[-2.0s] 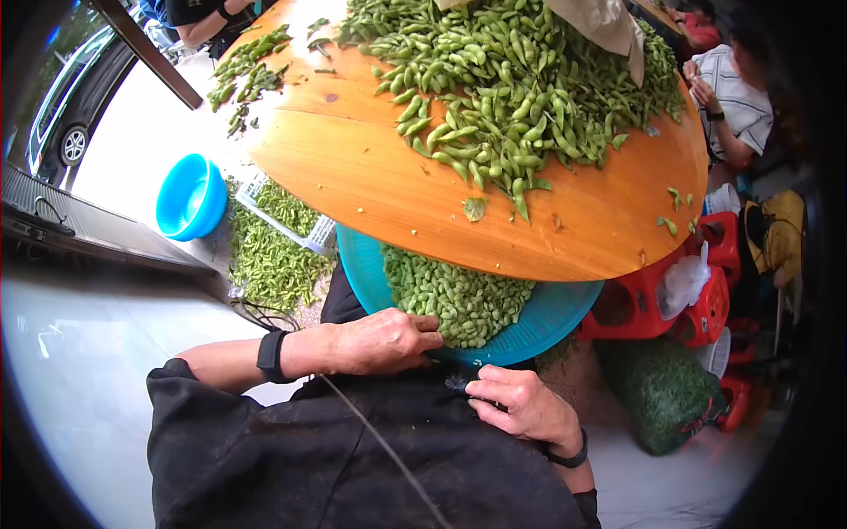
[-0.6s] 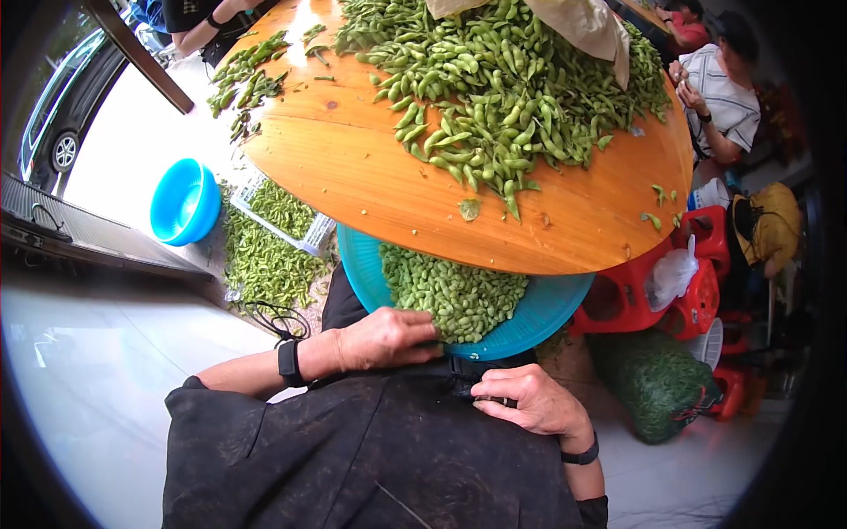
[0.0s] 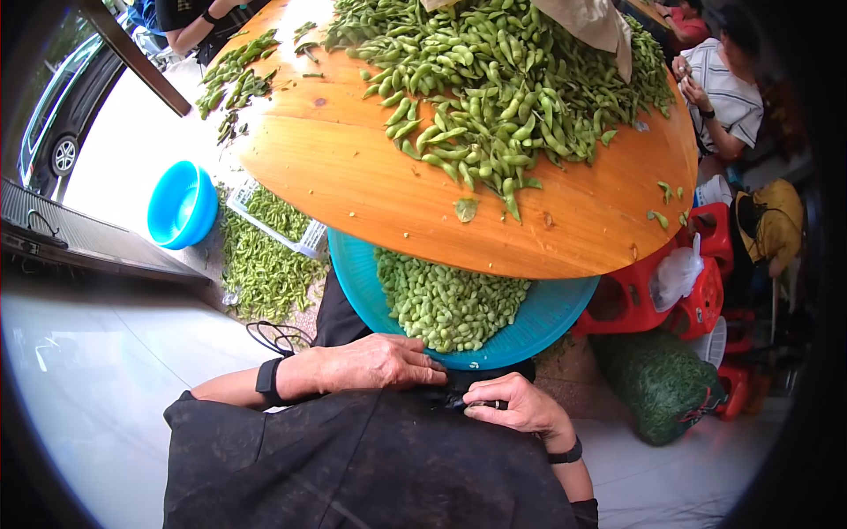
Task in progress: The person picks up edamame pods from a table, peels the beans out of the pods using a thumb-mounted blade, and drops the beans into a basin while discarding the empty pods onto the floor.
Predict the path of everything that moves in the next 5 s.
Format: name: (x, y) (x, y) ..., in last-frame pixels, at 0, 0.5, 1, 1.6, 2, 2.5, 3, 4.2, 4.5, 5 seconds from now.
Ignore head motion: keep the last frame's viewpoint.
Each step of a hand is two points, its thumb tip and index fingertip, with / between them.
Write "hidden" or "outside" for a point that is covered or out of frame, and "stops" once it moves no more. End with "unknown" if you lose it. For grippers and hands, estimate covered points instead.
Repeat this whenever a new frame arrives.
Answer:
green edamame pod: hidden hidden hidden (463, 179) (490, 253) (494, 259) (496, 284) (501, 302) (492, 301) (512, 292)
left hand: (416, 390)/(444, 378) (399, 358)/(421, 349) (435, 195)/(452, 177) (461, 196)/(462, 180) (481, 257)/(481, 263) (490, 262)/(490, 269) (491, 283)/(484, 295) (496, 308)/(473, 304) (485, 298)/(485, 314) (495, 302)/(497, 318)
right hand: (468, 416)/(463, 404) (467, 393)/(462, 382) (499, 353)/(497, 340) (527, 268)/(520, 247) (502, 269)/(495, 246) (507, 277)/(504, 257) (509, 295)/(501, 283) (512, 314)/(514, 297) (501, 309)/(505, 294) (529, 299)/(525, 286)

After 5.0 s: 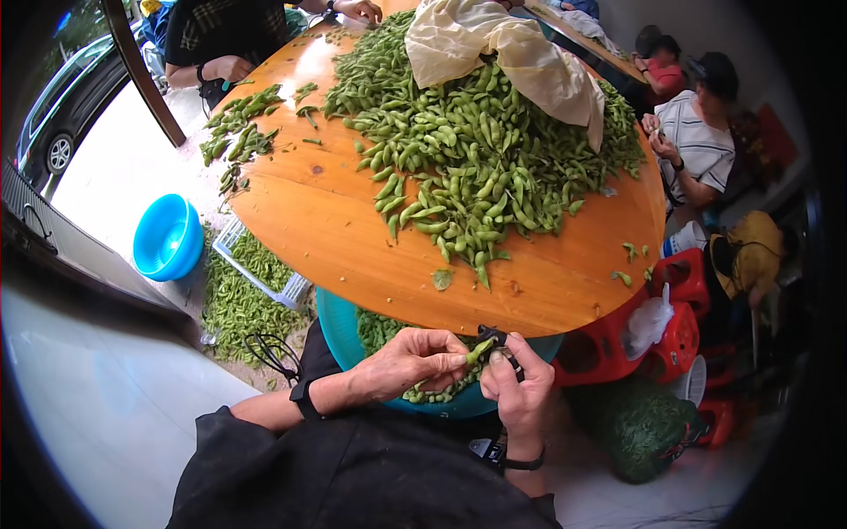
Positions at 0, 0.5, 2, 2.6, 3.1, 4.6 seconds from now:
green edamame pod with long stem: hidden hidden (446, 229) (469, 280) (481, 303) (491, 336)
left hand: (464, 359)/(466, 372) (458, 352)/(455, 363) (425, 256)/(447, 243) (466, 297)/(471, 277) (470, 315)/(464, 308) (482, 343)/(466, 330)
right hand: (494, 357)/(491, 346) (477, 366)/(472, 358) (533, 366)/(534, 351) (495, 336)/(489, 319) (499, 334)/(493, 309) (497, 345)/(488, 331)

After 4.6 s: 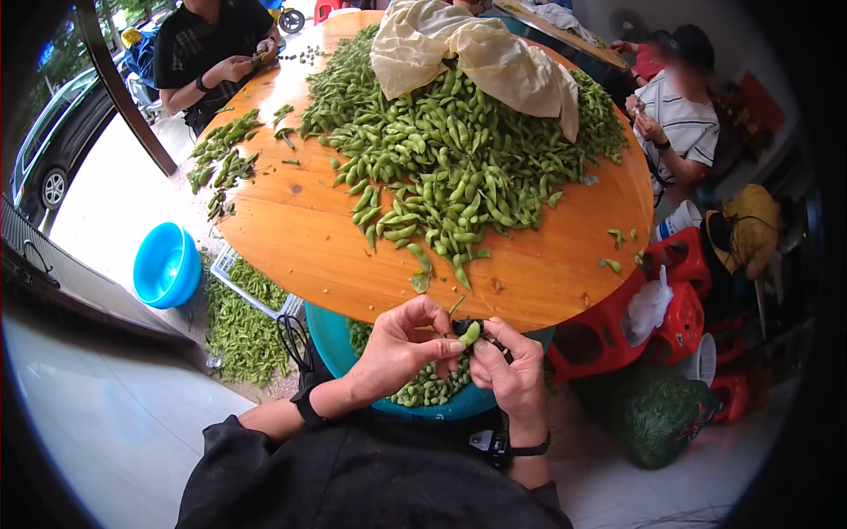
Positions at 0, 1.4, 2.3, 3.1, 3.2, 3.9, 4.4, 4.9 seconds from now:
green edamame pod with long stem: (470, 335) (457, 346) (457, 343) (448, 349) (447, 351) (452, 370) (451, 355) (448, 356)
left hand: (460, 342)/(443, 330) (452, 350)/(448, 342) (445, 343)/(454, 337) (442, 359)/(447, 351) (443, 359)/(447, 352) (444, 368)/(442, 372) (449, 357)/(446, 365) (449, 363)/(437, 356)
right hand: (477, 343)/(467, 330) (470, 362)/(467, 346) (463, 359)/(467, 336) (472, 357)/(473, 329) (472, 363)/(459, 343) (467, 373)/(456, 363) (465, 370)/(453, 355) (459, 367)/(453, 356)

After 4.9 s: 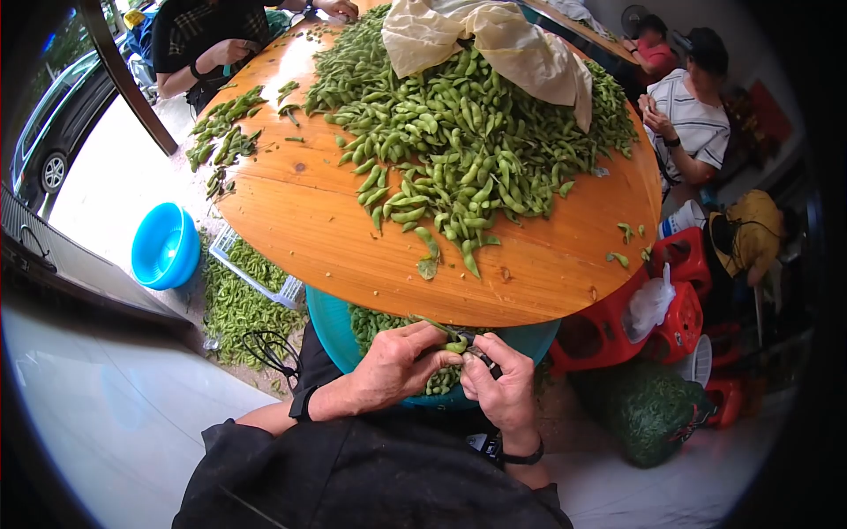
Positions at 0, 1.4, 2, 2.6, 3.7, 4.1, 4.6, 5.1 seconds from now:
curved green edamame pod: (429, 241) (429, 241) (429, 241) (427, 243) (466, 321) (462, 332) (457, 328) hidden
left hand: (456, 354)/(444, 346) (440, 350)/(442, 365) (450, 368)/(455, 373) (408, 245)/(431, 233) (451, 326)/(442, 321) (458, 339)/(462, 319) (445, 340)/(462, 306) (409, 272)/(416, 234)
right hand: (465, 358)/(460, 347) (464, 357)/(466, 344) (465, 344)/(466, 329) (578, 377)/(592, 366) (471, 333)/(464, 325) (468, 342)/(461, 338) (464, 342)/(468, 326) (582, 404)/(583, 390)

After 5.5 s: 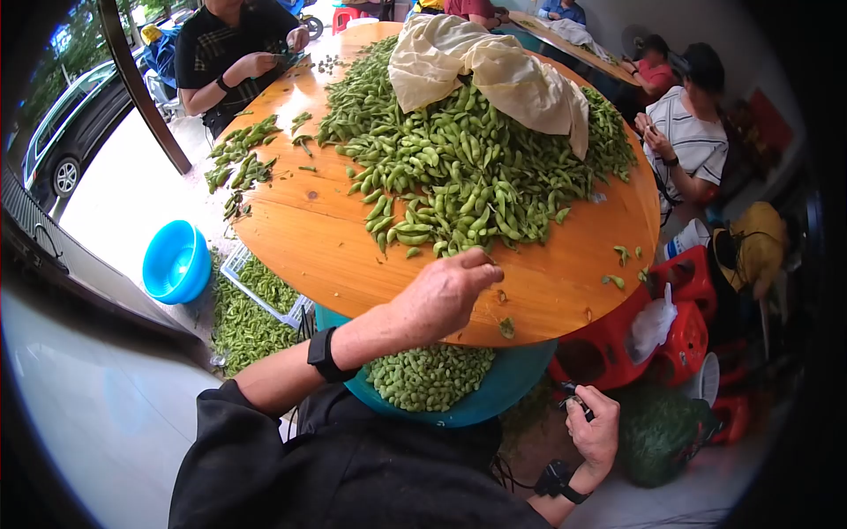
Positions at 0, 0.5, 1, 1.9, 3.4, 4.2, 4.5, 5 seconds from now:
pointed green edamame pod: (476, 273) (486, 259) (394, 231) (450, 354) (456, 376) (472, 371) hidden hidden
left hand: (476, 287)/(498, 276) (466, 287)/(474, 276) (365, 244)/(369, 230) (433, 363)/(429, 359) (447, 381)/(435, 391) (442, 381)/(459, 375) (440, 302)/(447, 286) (433, 265)/(428, 257)
right hand: (570, 406)/(572, 395) (551, 398)/(552, 388) (540, 396)/(538, 392) (464, 369)/(459, 357) (462, 385)/(462, 376) (489, 375)/(490, 365) (587, 403)/(595, 384) (527, 377)/(528, 364)

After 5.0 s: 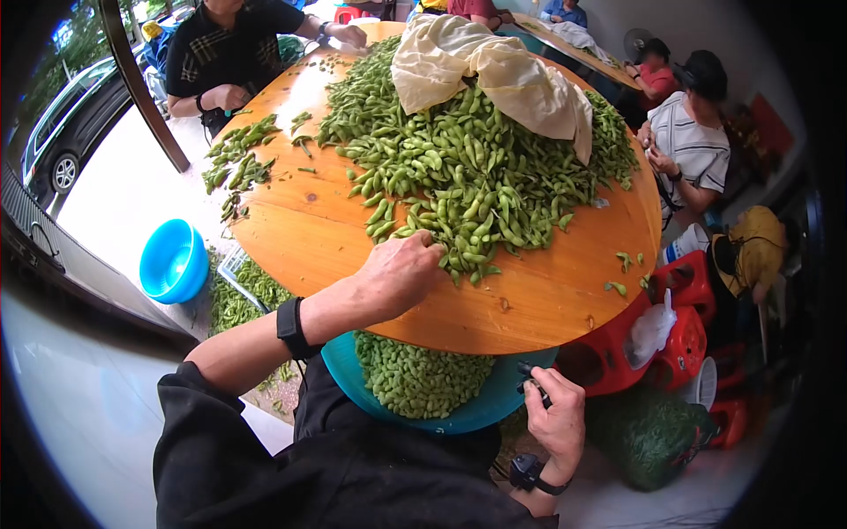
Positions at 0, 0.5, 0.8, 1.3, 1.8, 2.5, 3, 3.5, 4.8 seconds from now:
green edamame pod: (438, 251) (470, 332) (472, 347) (465, 366) (478, 345) (476, 344) (479, 348) (480, 346) (537, 373)
left hand: (435, 272)/(430, 264) (448, 344)/(443, 331) (461, 357)/(464, 342) (460, 369)/(450, 373) (466, 357)/(464, 329) (467, 337)/(475, 334) (467, 360)/(470, 370) (469, 354)/(455, 361) (441, 392)/(459, 386)
right hand: (529, 386)/(530, 373) (490, 343)/(482, 325) (482, 356)/(476, 337) (476, 374)/(469, 366) (486, 356)/(490, 340) (479, 346)/(481, 337) (498, 347)/(489, 336) (476, 359)/(469, 346) (540, 384)/(541, 372)

